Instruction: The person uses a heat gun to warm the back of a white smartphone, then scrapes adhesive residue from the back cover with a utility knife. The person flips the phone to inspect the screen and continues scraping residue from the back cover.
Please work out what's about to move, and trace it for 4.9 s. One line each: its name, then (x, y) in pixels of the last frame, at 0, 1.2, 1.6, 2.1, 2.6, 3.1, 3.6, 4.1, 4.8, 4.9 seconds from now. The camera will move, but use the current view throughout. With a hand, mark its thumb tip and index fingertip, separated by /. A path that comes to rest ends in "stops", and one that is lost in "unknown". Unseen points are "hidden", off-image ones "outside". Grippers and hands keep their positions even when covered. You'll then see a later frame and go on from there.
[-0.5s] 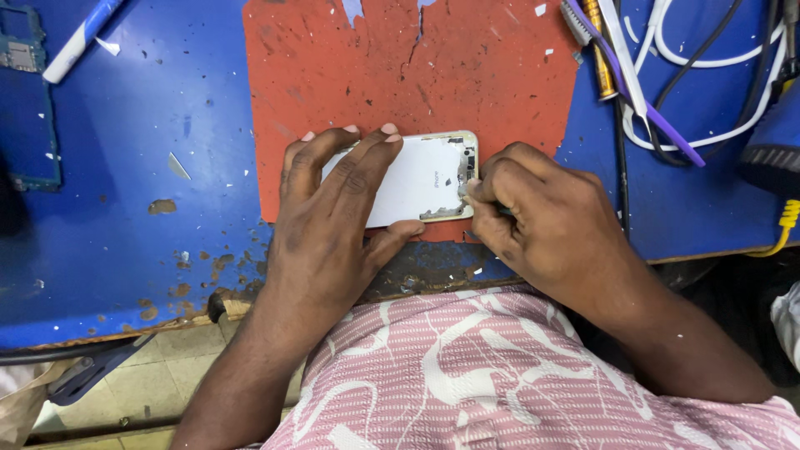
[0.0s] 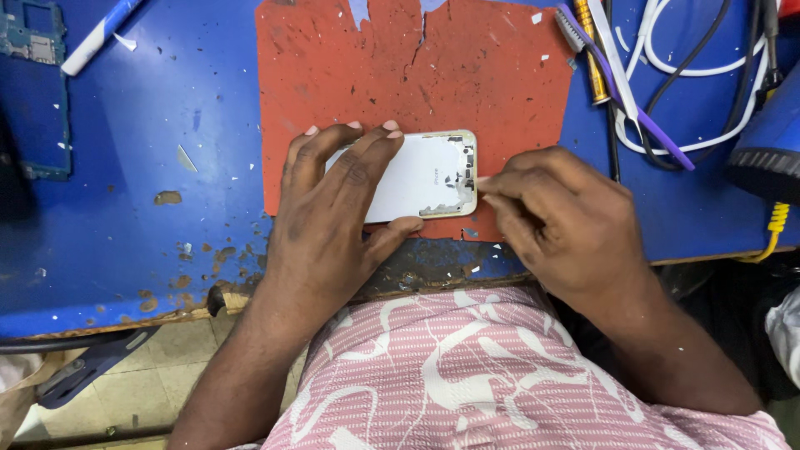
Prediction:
turquoise utility knife: (538, 196) (531, 199) (541, 202) (528, 209) (545, 210) (524, 213) (519, 209) (524, 209) stops
right hand: (488, 202)/(489, 184) (487, 194)/(489, 185) (478, 200)/(487, 197) (484, 198)/(491, 194) (473, 203)/(492, 210) (480, 197)/(486, 195) (482, 208)/(489, 200) (479, 203)/(488, 196) (484, 215)/(488, 206) (484, 213)/(486, 203)

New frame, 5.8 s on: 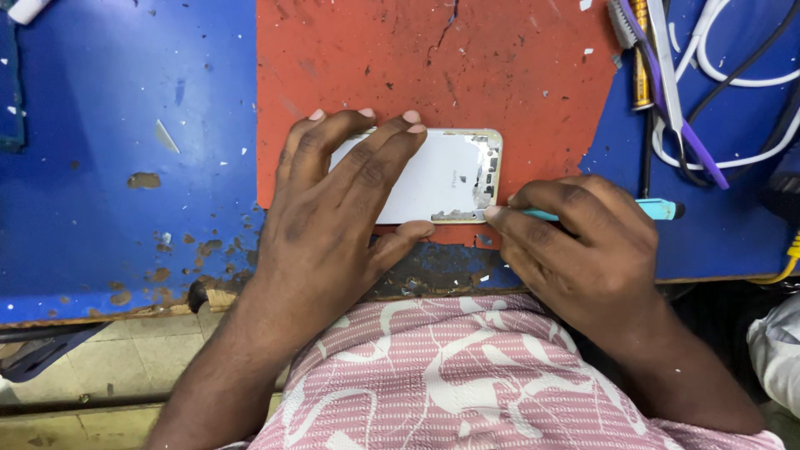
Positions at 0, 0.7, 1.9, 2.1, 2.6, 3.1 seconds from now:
turquoise utility knife: (569, 214) (583, 192) (588, 166) (597, 159) (589, 186) (598, 185)
left hand: (430, 234)/(415, 128) (433, 233)/(415, 126) (430, 226)/(415, 123) (429, 222)/(413, 122) (430, 215)/(414, 111) (394, 192)/(392, 126)
right hand: (497, 229)/(499, 208) (507, 205)/(512, 193) (503, 178)/(508, 162) (507, 176)/(507, 154) (540, 159)/(547, 146) (552, 153)/(562, 142)

